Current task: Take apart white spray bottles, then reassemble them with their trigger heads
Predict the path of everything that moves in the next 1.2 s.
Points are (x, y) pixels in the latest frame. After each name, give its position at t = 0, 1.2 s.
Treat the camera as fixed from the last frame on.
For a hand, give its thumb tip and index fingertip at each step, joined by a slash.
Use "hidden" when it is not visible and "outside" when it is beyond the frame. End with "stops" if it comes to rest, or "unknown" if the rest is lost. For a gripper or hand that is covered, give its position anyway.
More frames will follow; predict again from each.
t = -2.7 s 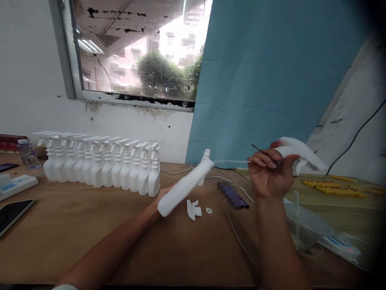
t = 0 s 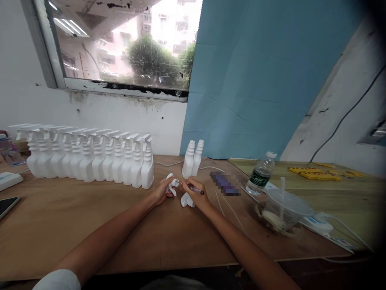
small dark screwdriver: (195, 189) (202, 178)
right hand: (182, 183)/(187, 190) (195, 174)/(197, 185)

